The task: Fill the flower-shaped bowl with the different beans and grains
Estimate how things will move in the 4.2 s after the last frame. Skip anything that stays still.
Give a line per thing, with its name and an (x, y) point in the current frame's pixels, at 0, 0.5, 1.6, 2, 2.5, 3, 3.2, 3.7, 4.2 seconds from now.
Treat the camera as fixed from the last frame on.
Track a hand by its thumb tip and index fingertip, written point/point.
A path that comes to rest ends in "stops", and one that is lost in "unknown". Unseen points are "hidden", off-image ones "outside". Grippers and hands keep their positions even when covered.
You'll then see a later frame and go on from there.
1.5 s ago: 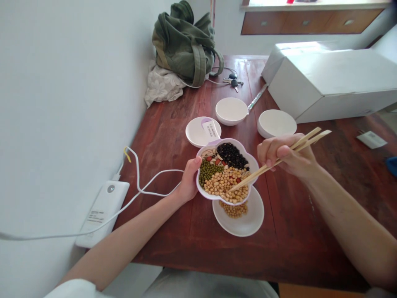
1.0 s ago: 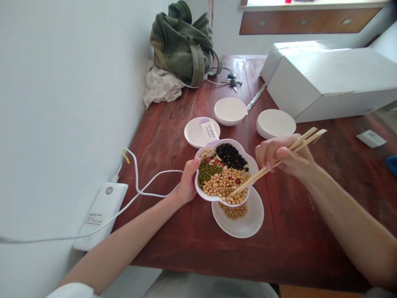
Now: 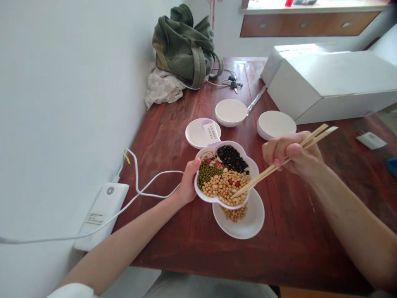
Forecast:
pair of wooden chopsticks: (283, 162) (282, 165) (279, 163) (274, 162) (284, 161) (289, 162) (317, 146) (326, 144) (324, 141)
right hand: (294, 152)/(278, 169) (294, 157)/(276, 172) (287, 161)/(271, 175) (288, 155)/(270, 169) (301, 150)/(279, 168) (311, 148)/(286, 168) (338, 130)/(303, 155) (333, 133)/(309, 155) (318, 130)/(301, 154)

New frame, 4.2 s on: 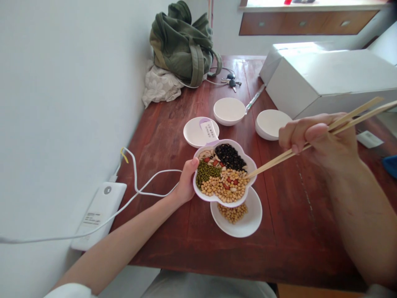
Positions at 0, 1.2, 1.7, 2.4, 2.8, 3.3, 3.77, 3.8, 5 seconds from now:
pair of wooden chopsticks: (320, 140) (318, 141) (317, 140) (311, 143) (299, 153) (284, 159) (276, 159) (276, 159) (277, 168)
right hand: (314, 129)/(297, 153) (323, 131)/(300, 156) (331, 124)/(300, 154) (308, 133)/(290, 157) (293, 146)/(281, 165) (277, 157)/(271, 171) (289, 152)/(269, 167) (290, 152)/(269, 167) (283, 182)/(260, 183)

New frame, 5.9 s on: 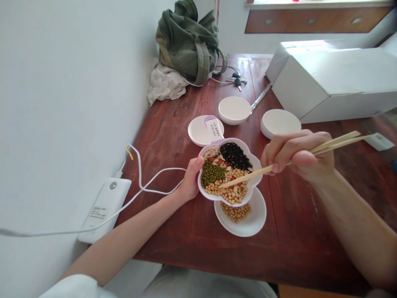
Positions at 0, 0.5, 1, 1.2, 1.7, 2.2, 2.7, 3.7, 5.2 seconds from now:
pair of wooden chopsticks: (292, 161) (288, 162) (277, 169) (281, 163) (278, 162) (282, 164) (287, 162) (289, 164) (306, 159)
right hand: (302, 169)/(273, 177) (299, 169)/(272, 177) (282, 180)/(263, 182) (288, 170)/(267, 174) (286, 165)/(269, 173) (286, 168)/(271, 175) (293, 163)/(274, 172) (291, 164)/(276, 176) (314, 166)/(284, 173)

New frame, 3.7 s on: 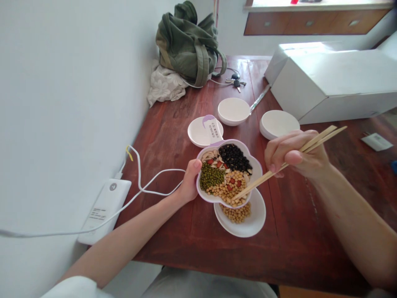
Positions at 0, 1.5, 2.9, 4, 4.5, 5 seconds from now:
pair of wooden chopsticks: (288, 164) (305, 159) (300, 167) (296, 169) (305, 166) (315, 166)
right hand: (289, 164)/(275, 176) (312, 166)/(283, 173) (302, 189)/(275, 183) (293, 189)/(275, 185) (294, 183)/(282, 184) (333, 170)/(302, 176)

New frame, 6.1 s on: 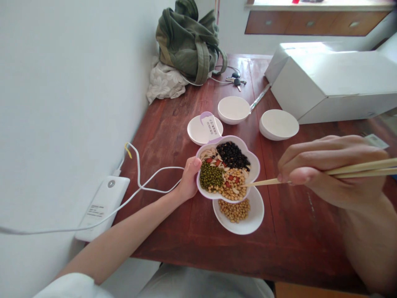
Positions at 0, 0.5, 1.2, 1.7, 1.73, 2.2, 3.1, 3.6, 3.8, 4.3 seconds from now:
pair of wooden chopsticks: (324, 175) (318, 177) (315, 167) (313, 169) (312, 169) (310, 169) (312, 166) (312, 169) (315, 167) (312, 170)
right hand: (280, 172)/(291, 188) (300, 171)/(298, 190) (281, 164)/(283, 182) (295, 160)/(289, 178) (293, 159)/(288, 178) (275, 169)/(279, 186) (295, 157)/(288, 178) (286, 166)/(284, 186) (294, 157)/(289, 179) (275, 165)/(279, 185)

